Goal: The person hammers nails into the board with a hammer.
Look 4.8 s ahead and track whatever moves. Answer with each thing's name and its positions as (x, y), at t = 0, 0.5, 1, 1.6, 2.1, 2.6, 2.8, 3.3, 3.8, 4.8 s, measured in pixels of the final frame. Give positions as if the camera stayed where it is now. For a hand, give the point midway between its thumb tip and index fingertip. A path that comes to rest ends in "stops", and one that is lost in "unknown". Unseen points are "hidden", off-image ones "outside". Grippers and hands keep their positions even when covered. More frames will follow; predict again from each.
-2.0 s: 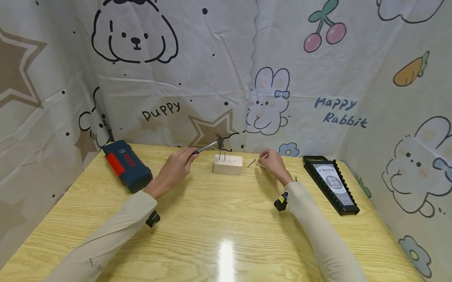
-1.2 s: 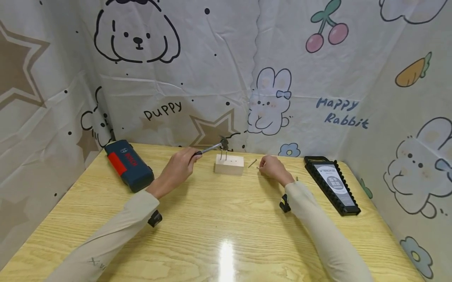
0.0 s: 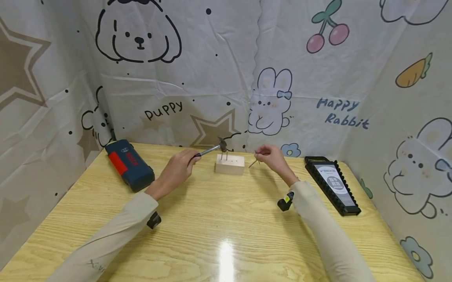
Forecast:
claw hammer with black grip: (209, 150) (211, 151) (211, 154) (215, 150) (220, 149) (218, 149) (219, 149) (217, 140) (220, 147) (221, 148)
thin metal nail: (257, 155) (244, 151) (234, 155) stops
left hand: (201, 157) (202, 158) (203, 160) (206, 156) (213, 154) (210, 155) (210, 156) (210, 149) (213, 153) (213, 154)
right hand: (255, 154) (242, 149) (234, 152) (232, 153) stops

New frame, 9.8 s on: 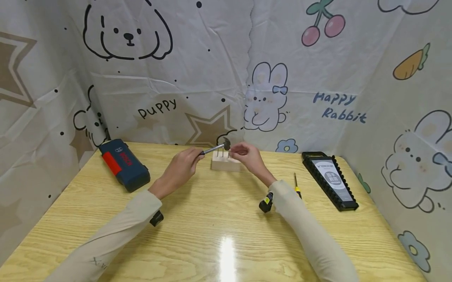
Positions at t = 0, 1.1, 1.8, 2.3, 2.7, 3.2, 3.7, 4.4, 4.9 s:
claw hammer with black grip: (212, 150) (212, 150) (212, 152) (209, 151) (209, 151) (207, 152) (214, 148) (219, 145) (221, 147)
thin metal nail: hidden (248, 161) (248, 162) (241, 148) (235, 152) stops
left hand: (204, 156) (204, 157) (203, 158) (201, 157) (202, 157) (199, 159) (206, 153) (211, 153) (213, 154)
right hand: (230, 152) (251, 160) (252, 161) (241, 146) (236, 147) (232, 149) stops

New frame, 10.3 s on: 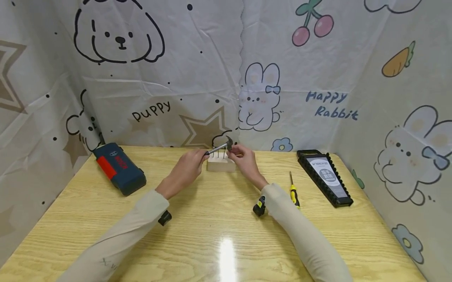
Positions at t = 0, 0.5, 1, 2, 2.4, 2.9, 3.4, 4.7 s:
claw hammer with black grip: (215, 150) (216, 150) (215, 142) (203, 141) (202, 145) (188, 154) (189, 161) (194, 166)
left hand: (208, 156) (209, 157) (209, 151) (204, 148) (204, 154) (192, 160) (192, 164) (197, 171)

